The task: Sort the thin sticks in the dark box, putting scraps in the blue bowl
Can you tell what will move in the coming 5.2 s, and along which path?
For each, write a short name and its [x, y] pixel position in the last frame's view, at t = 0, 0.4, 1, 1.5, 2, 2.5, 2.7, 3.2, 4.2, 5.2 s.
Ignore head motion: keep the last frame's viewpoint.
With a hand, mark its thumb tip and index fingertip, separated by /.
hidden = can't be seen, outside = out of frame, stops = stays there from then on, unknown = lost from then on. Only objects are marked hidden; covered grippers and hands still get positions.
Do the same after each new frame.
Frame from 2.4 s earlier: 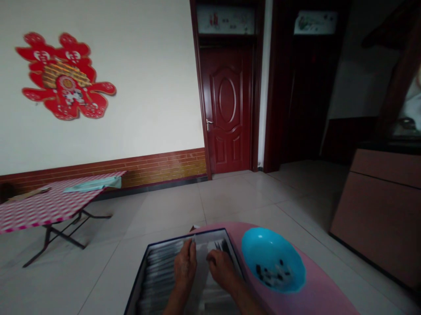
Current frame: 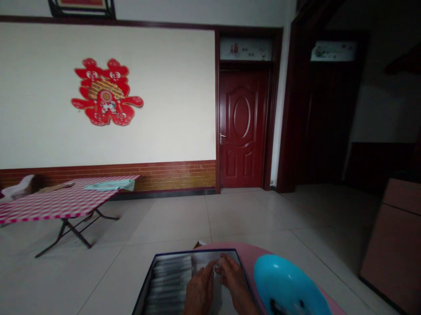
clear pen barrel: [215, 267] [215, 266] [215, 267] [212, 271] [213, 272] [214, 270] [214, 270] [191, 261] hidden hidden
left hand: [210, 274]/[215, 262] [210, 274]/[216, 262] [210, 276]/[216, 263] [210, 274]/[214, 279] [212, 273]/[216, 282] [208, 278]/[217, 270] [209, 279]/[217, 268] [186, 269]/[191, 266] [174, 291]/[183, 290] [208, 278]/[214, 277]
right hand: [222, 258]/[219, 259] [222, 259]/[217, 259] [221, 261]/[216, 260] [220, 263]/[215, 260] [219, 264]/[214, 262] [220, 263]/[216, 262] [220, 263]/[215, 263] [225, 255]/[221, 256] outside unknown

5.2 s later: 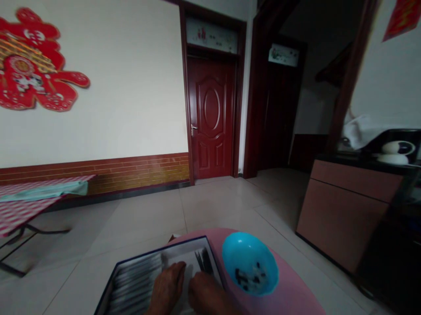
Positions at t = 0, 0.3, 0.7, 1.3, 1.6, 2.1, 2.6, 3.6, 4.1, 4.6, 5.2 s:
clear pen barrel: hidden hidden hidden [186, 260] [178, 258] [176, 259] [177, 258] [182, 260] [185, 259] [182, 259] hidden
thin black pen refill: hidden hidden hidden hidden [196, 256] [193, 259] [191, 248] [187, 254] [188, 255] hidden hidden
left hand: [179, 269]/[185, 267] [178, 269]/[184, 265] [178, 265]/[182, 259] [182, 264]/[186, 255] [176, 263]/[179, 253] [177, 261]/[180, 256] [177, 261]/[180, 252] [182, 265]/[185, 257] [181, 262]/[186, 269] [182, 265]/[184, 251] [178, 264]/[183, 253]

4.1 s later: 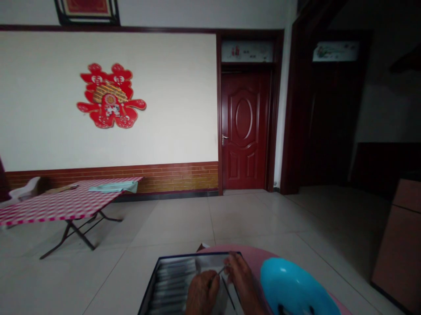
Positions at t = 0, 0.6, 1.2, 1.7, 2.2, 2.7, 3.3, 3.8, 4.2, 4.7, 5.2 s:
left hand: [216, 274]/[221, 284] [216, 277]/[219, 263] [213, 275]/[218, 266] [214, 277]/[218, 267] [214, 277]/[218, 266] [214, 273]/[217, 266] [214, 277]/[218, 270] [214, 277]/[217, 273] [214, 277]/[218, 265] stops
right hand: [229, 256]/[225, 259] [219, 266]/[218, 272] [253, 271]/[248, 271] outside [246, 278]/[244, 275] [225, 261]/[222, 255] [222, 264]/[220, 260] [225, 263]/[224, 259] [276, 279]/[271, 276] [287, 302]/[278, 300] [286, 300]/[279, 298]

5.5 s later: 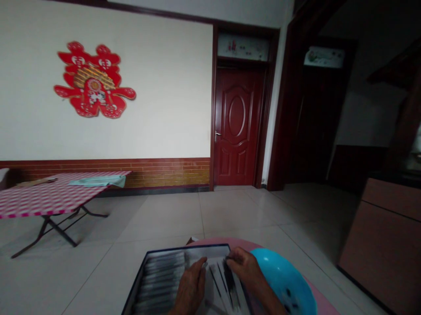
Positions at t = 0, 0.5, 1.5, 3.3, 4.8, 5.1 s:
clear pen barrel: [205, 264] [207, 262] [206, 265] [210, 268] [211, 265] [206, 249]
small black pen cap: [228, 258] [211, 259] [210, 265] hidden hidden hidden
left hand: [205, 270]/[207, 259] [205, 270]/[206, 261] [203, 271]/[207, 268] [204, 272]/[207, 274] [207, 269]/[212, 267] [198, 247]/[198, 252]
right hand: [230, 260]/[229, 260] [214, 262]/[209, 257] [210, 265]/[205, 262] [213, 268]/[210, 272] [213, 257]/[213, 282] [222, 250]/[217, 272]

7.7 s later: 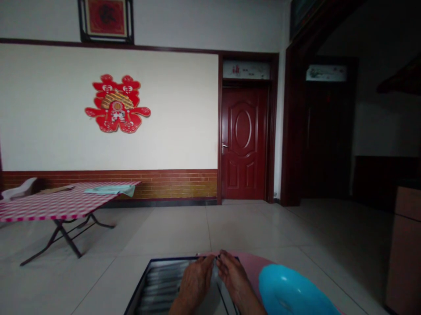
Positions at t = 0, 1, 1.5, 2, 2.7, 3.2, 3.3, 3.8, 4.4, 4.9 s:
left hand: [211, 265]/[218, 258] [211, 267]/[216, 259] [211, 265]/[217, 256] [211, 265]/[218, 256] [209, 265]/[217, 260] [207, 263]/[211, 269] [207, 264]/[211, 270] [209, 268]/[213, 274] [210, 270]/[218, 255] [164, 294]/[176, 292]
right hand: [222, 256]/[222, 255] [288, 305]/[279, 302] [224, 248]/[224, 245] [220, 252]/[220, 248] [216, 254]/[216, 252] [216, 254]/[215, 253] [216, 254]/[215, 256] [216, 256]/[216, 260] [220, 252]/[217, 256] [219, 251]/[216, 255]

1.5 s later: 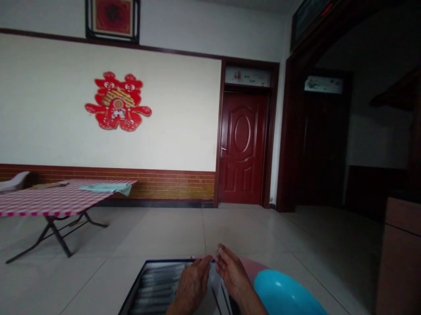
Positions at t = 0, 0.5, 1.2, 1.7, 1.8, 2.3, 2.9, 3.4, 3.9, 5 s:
left hand: [206, 267]/[213, 259] [206, 267]/[213, 259] [205, 267]/[212, 263] [203, 266]/[206, 272] [203, 267]/[206, 273] [204, 270]/[209, 277] [206, 272]/[214, 258] [158, 297]/[170, 295] outside [178, 299]/[184, 297]
right hand: [220, 251]/[220, 248] [216, 255]/[216, 251] [212, 257]/[212, 255] [213, 257]/[211, 255] [212, 257]/[211, 258] [212, 258]/[212, 263] [216, 255]/[213, 259] [215, 254]/[211, 258] [210, 258]/[206, 262] outside

